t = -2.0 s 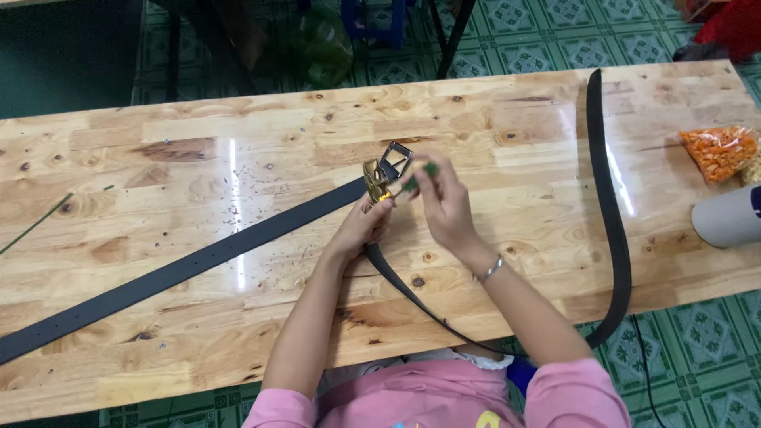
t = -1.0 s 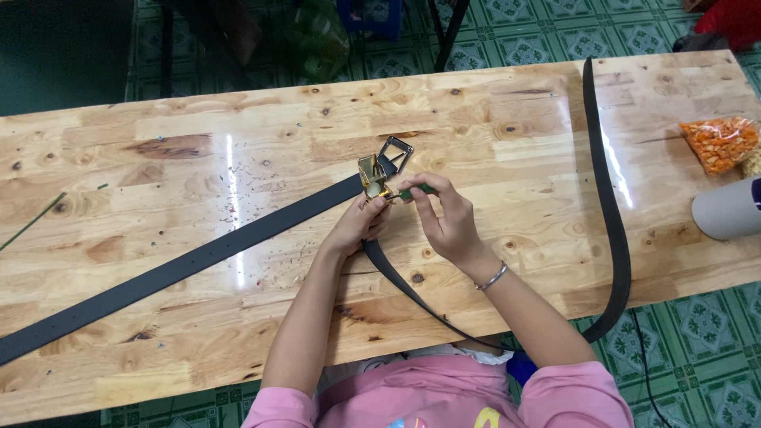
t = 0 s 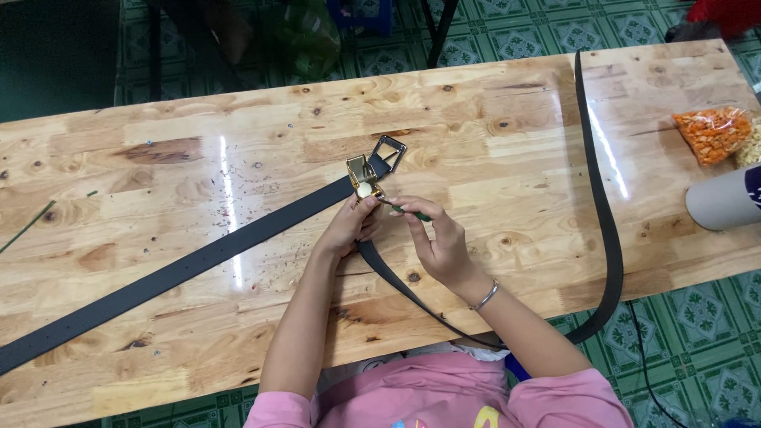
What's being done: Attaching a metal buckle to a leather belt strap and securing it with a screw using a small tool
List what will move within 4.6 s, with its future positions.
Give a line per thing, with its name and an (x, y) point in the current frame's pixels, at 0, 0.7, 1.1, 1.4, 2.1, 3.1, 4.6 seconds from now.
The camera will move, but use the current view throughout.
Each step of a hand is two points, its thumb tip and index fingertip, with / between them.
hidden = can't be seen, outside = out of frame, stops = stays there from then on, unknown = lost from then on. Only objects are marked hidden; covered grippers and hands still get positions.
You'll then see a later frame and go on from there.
black leather belt strap: (592, 326) (585, 332) (583, 333) (594, 321) (584, 314) (578, 317) (569, 318)
gold metal belt buckle: (363, 177) (366, 178) (365, 177) (361, 175) (359, 179) (358, 184) (326, 176)
small green screwdriver: (407, 210) (410, 219) (411, 223) (425, 158) hidden (379, 188) (397, 193)
left hand: (378, 199)/(378, 202) (381, 201)/(379, 199) (381, 201)/(380, 202) (379, 194)/(379, 195) (383, 206)/(373, 186) (369, 185)/(372, 170) (324, 175)/(358, 178)
right hand: (407, 212)/(400, 207) (410, 223)/(407, 220) (409, 229)/(406, 223) (416, 162)/(418, 139) (377, 188)/(380, 201) (371, 194)/(366, 197) (371, 214)/(386, 204)

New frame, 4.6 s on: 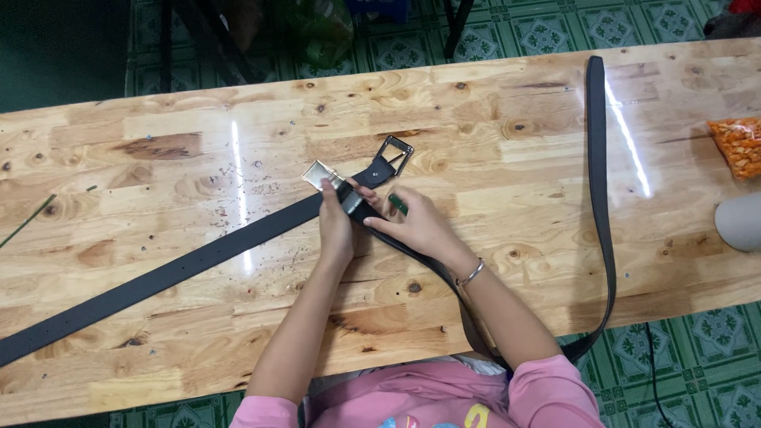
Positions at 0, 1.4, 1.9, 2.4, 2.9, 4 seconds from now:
gold metal belt buckle: (325, 181) (337, 186) (326, 183) (326, 193) (332, 194) (342, 199)
small green screwdriver: (397, 203) (420, 204) (430, 201) (420, 212) stops
left hand: (322, 180)/(358, 183) (362, 204)/(367, 172) (345, 198)/(349, 167) (350, 215)/(349, 175) (351, 218)/(355, 180) (368, 229)/(372, 186)
right hand: (369, 224)/(386, 214) (402, 221)/(391, 214) (413, 217)/(398, 207) (400, 228)/(384, 211) stops

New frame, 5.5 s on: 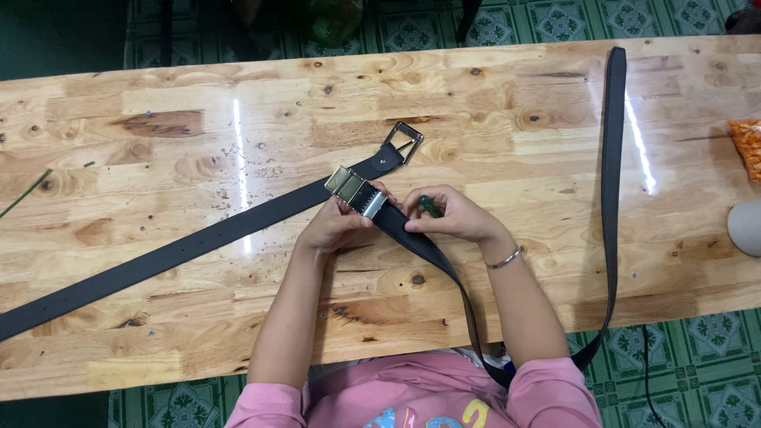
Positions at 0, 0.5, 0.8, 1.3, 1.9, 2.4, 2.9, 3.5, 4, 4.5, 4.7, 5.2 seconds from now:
black leather belt strap: (583, 357) (578, 358) (571, 360) (568, 359) (571, 362) (570, 362) (569, 364) (563, 367) (577, 366) (593, 360) stops
gold metal belt buckle: (353, 190) (354, 193) (352, 192) (350, 194) (360, 190) (360, 187) (359, 187) (362, 196) (353, 175) (352, 166) stops
small green screwdriver: (428, 206) (410, 195) (407, 212) (426, 219) (427, 219) (429, 219) (426, 221) (426, 229) (410, 217) (404, 204) stops
left hand: (379, 229)/(388, 186) (381, 224)/(385, 195) (379, 226)/(384, 189) (380, 230)/(381, 207) (398, 234)/(397, 190) (394, 229)/(395, 190) (396, 223)/(397, 190) (404, 235)/(404, 200) (383, 183)/(398, 180) (370, 171)/(389, 175) (369, 171)/(389, 179) (380, 176)/(394, 185)
right hand: (404, 224)/(400, 211) (376, 217)/(366, 176) (375, 233)/(377, 197) (393, 228)/(400, 224) (398, 224)/(404, 224) (399, 223)/(407, 223) (394, 225)/(403, 223) (397, 228)/(404, 226) (380, 224)/(387, 217) (383, 221)/(386, 216) (382, 223)/(385, 217) (381, 226)/(379, 217)

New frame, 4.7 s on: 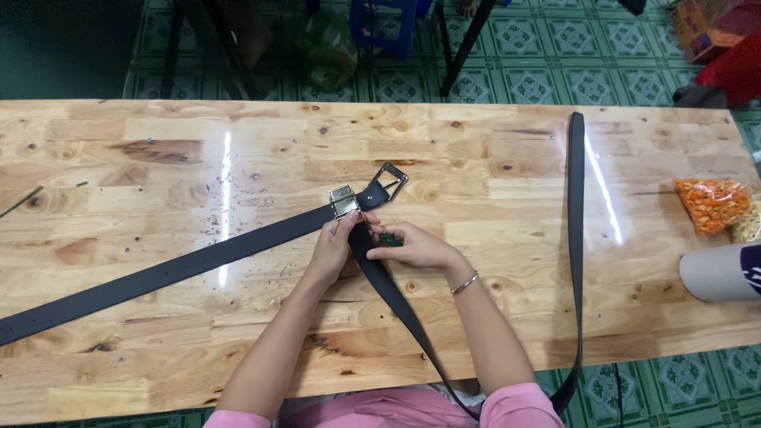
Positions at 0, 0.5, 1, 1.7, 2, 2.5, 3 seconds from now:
black leather belt strap: (565, 391) (562, 390) (564, 393) (560, 396) (563, 395) (503, 407) (469, 348)
gold metal belt buckle: (344, 202) (343, 199) (333, 197) (338, 197) (336, 197) (303, 183) (236, 182)
small green screwdriver: (389, 239) (389, 239) (399, 222) (382, 212) (425, 191) (448, 317) (481, 346)
left hand: (358, 206)/(376, 214) (369, 210)/(381, 219) (346, 202)/(367, 212) (338, 201)/(369, 210) (360, 209)/(370, 204) (319, 192)/(334, 184) (250, 185)/(260, 176)
right hand: (368, 254)/(371, 249) (367, 257)/(365, 249) (395, 221)/(383, 214) (397, 209)/(388, 203) (435, 185)/(428, 181) (424, 345)/(431, 321) (456, 375)/(464, 345)

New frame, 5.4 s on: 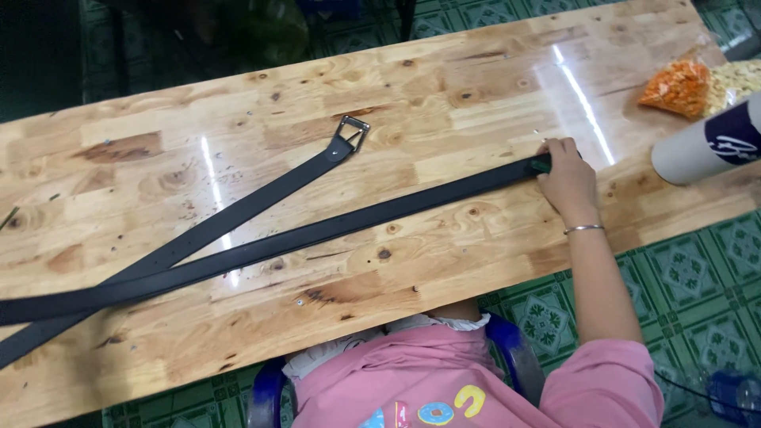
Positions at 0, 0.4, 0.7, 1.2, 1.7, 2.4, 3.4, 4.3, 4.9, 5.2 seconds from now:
black leather belt strap: (244, 254) (219, 260) (175, 274) (211, 266) (196, 257) (269, 250) (452, 196) (476, 194) (475, 194) (467, 197)
gold metal belt buckle: hidden hidden outside (103, 182) (330, 216) (436, 205) (586, 154) (604, 162) (611, 161) (611, 161)
small green screwdriver: (540, 165) (541, 161) (546, 167) (548, 168) (587, 162) (475, 201) (611, 145) (625, 155) (636, 119) (483, 143)
right hand: (543, 175)/(540, 157) (546, 174)/(541, 151) (553, 176)/(547, 159) (551, 178)/(545, 159) (597, 172)/(587, 156) (442, 224)/(431, 190) (602, 161)/(598, 134) (619, 169)/(611, 149) (612, 132)/(620, 119) (478, 152)/(480, 140)

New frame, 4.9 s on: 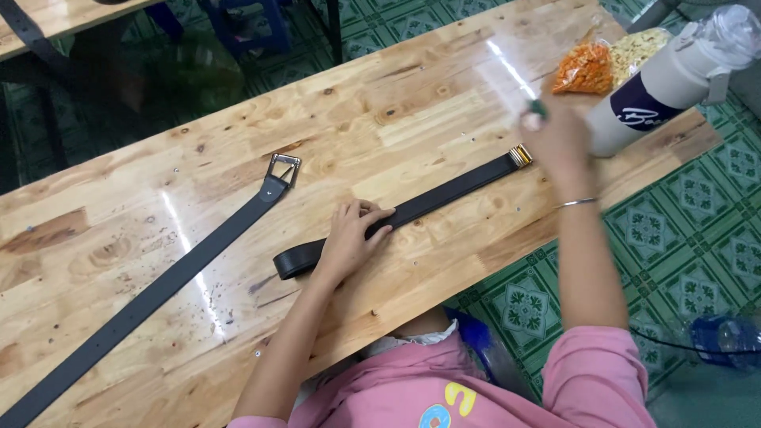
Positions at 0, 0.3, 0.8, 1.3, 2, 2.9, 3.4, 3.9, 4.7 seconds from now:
black leather belt strap: (407, 210) (401, 214) (380, 225) (362, 232) (303, 275) (311, 246) (334, 243) (330, 268) (384, 229)
gold metal belt buckle: (522, 155) (522, 155) (522, 155) (519, 158) (462, 217) (426, 234) (431, 225) stops
small green screwdriver: (536, 111) (405, 159) (403, 172) (404, 171) (340, 226) hidden hidden hidden (451, 191)
left hand: (390, 230)/(393, 214) (390, 230)/(389, 210) (368, 247)/(339, 230) (311, 250)/(290, 268) (214, 300)/(210, 306) (319, 307)/(297, 240) (319, 281)/(311, 252) (316, 275)/(305, 268) (335, 265)/(322, 247)
right hand: (518, 127)/(524, 113) (402, 168)/(402, 156) (402, 177)/(400, 167) (404, 177)/(401, 170) (334, 232)/(332, 220) (271, 300)/(281, 279) (293, 285)/(296, 264) (341, 280)/(341, 261) (439, 215)/(421, 186)

